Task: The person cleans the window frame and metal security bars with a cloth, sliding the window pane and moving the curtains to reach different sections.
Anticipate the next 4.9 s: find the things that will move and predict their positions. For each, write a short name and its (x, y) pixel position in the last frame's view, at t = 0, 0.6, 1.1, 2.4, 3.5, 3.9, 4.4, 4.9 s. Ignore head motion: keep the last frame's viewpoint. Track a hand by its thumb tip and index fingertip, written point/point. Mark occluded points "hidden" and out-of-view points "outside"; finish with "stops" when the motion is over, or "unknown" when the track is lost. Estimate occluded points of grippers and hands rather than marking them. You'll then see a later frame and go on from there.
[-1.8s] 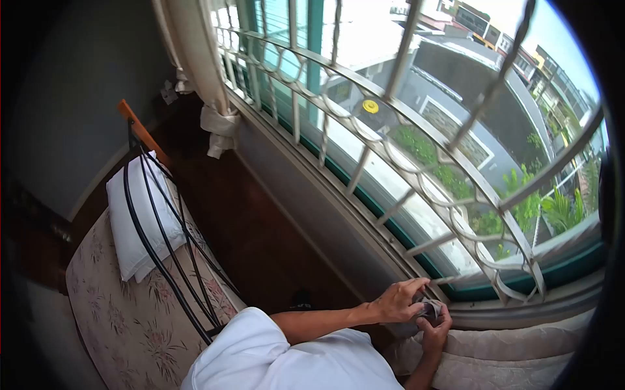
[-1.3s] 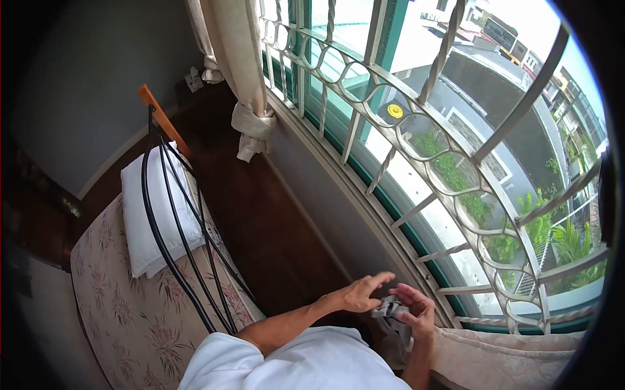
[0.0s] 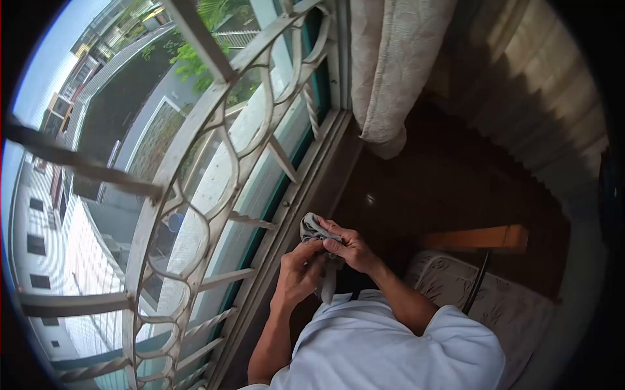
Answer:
gray cleaning cloth: (318, 237) (322, 121) (310, 142) (321, 128) (314, 176) (272, 210) (280, 189) (304, 158)
left hand: (318, 262)/(325, 240) (327, 221)/(337, 213) (327, 224)/(339, 215) (307, 244)/(317, 233) (304, 252)/(311, 243) (284, 282)/(292, 274) (288, 294)/(297, 287) (297, 273)/(306, 266)
right hand: (322, 241)/(317, 217) (321, 116)/(322, 115) (307, 140)/(310, 132) (319, 122)/(320, 109) (315, 174)/(311, 155) (278, 215)/(276, 184) (284, 198)/(280, 173) (304, 149)/(305, 138)

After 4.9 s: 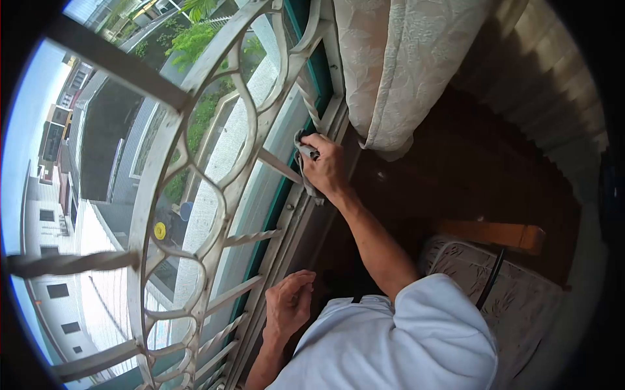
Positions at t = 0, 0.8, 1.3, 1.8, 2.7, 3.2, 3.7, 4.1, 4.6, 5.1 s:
gray cleaning cloth: (306, 158) (308, 143) (285, 199) (262, 247) (268, 293) (246, 295) (267, 326) (287, 350) (261, 352) (237, 336)
left hand: (304, 283)/(313, 276) (334, 231)/(339, 222) (307, 269)/(310, 260) (276, 339)/(281, 335) (255, 314)/(244, 297) (246, 340)/(240, 334) (253, 347)/(247, 341) (267, 352)/(262, 350) (259, 354)/(250, 340) (239, 368)/(235, 363)
right hand: (305, 147)/(306, 135) (307, 139)/(311, 136) (284, 202)/(278, 189) (263, 257)/(259, 239) (265, 294)/(263, 281) (247, 297)/(241, 282) (274, 316)/(263, 311) (320, 347)/(312, 337) (258, 349)/(258, 341) (233, 330)/(233, 322)

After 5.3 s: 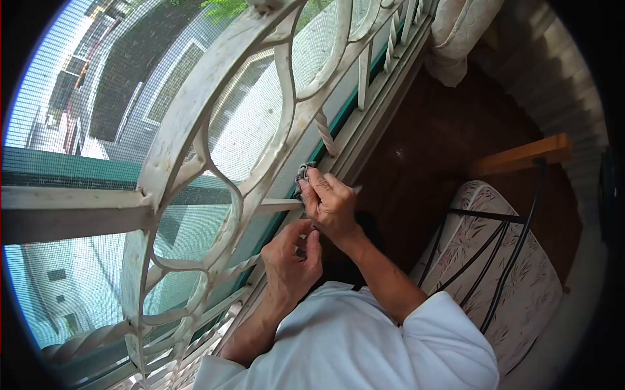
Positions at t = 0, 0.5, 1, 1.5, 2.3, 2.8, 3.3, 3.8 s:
gray cleaning cloth: (305, 177) (292, 231) (273, 241) (245, 283) (255, 314) (246, 324) (275, 327) (282, 332)
left hand: (313, 230)/(307, 218) (308, 270)/(306, 265) (274, 299)/(271, 295) (235, 313)/(231, 306) (224, 334)/(219, 326) (241, 335)/(233, 327) (249, 338)/(244, 336) (263, 336)/(250, 330)
right hand: (309, 172)/(314, 158) (296, 231)/(298, 219) (270, 233)/(272, 223) (242, 283)/(242, 273) (253, 307)/(253, 300) (236, 316)/(237, 307) (300, 316)/(294, 304) (295, 329)/(286, 323)

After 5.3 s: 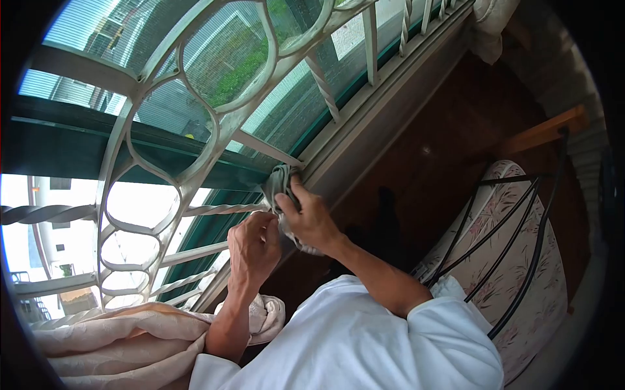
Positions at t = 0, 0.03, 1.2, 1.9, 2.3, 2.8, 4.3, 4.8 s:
gray cleaning cloth: (283, 195) (279, 187) (320, 129) (358, 118) (345, 100) (345, 105) (415, 28) (414, 31)
left hand: (273, 220)/(274, 218) (273, 220)/(274, 218) (289, 180)/(299, 169) (322, 157)/(331, 144) (335, 124)/(344, 110) (345, 122)/(356, 108) (408, 16)/(400, 20) (403, 21)/(397, 21)
right hand: (279, 197)/(284, 179) (277, 194)/(284, 175) (311, 134)/(319, 134) (358, 125)/(364, 109) (348, 100)/(353, 100) (346, 106)/(350, 104) (414, 31)/(417, 33) (413, 34)/(418, 38)

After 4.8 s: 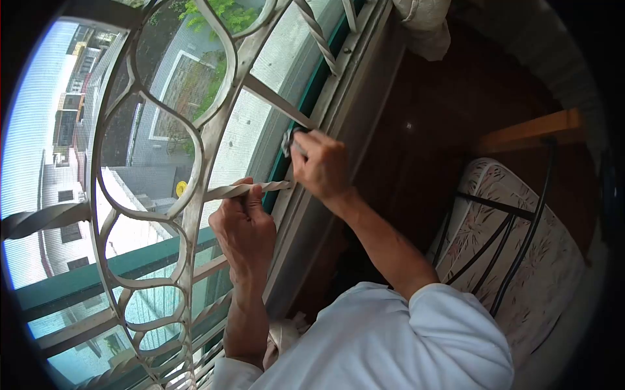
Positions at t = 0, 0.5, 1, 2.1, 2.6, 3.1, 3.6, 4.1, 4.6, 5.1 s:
gray cleaning cloth: (290, 143) (339, 124) (314, 90) (334, 45) (336, 43) (363, 8) outside outside outside (408, 16)
left hand: (254, 183)/(251, 180) (299, 190)/(290, 177) (291, 114)/(288, 122) (325, 39)/(321, 55) (321, 45)/(317, 63) (371, 29)/(358, 36) (351, 2)/(348, 20) outside outside (387, 34)/(373, 9)
right hand: (291, 150)/(298, 154) (339, 121)/(344, 106) (317, 93)/(324, 96) (336, 43)/(344, 47) (337, 45)/(347, 48) (365, 3)/(370, 7) outside/(367, 3) outside outside (427, 17)/(397, 0)

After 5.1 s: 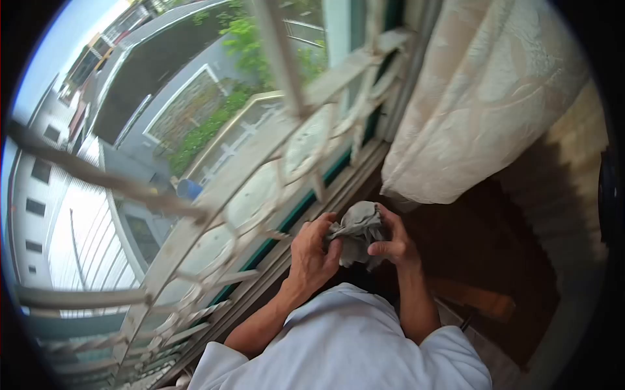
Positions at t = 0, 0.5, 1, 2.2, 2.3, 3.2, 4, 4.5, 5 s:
gray cleaning cloth: (357, 232) (284, 296) (264, 329) outside outside outside outside outside outside
left hand: (334, 239)/(333, 214) (247, 300)/(247, 293) (227, 335)/(217, 324) outside/(199, 389) outside/(203, 389) outside outside unknown
right hand: (367, 246)/(360, 208) (312, 265)/(305, 268) (296, 316)/(287, 305) (204, 375)/(208, 369) (196, 384)/outside outside outside outside outside

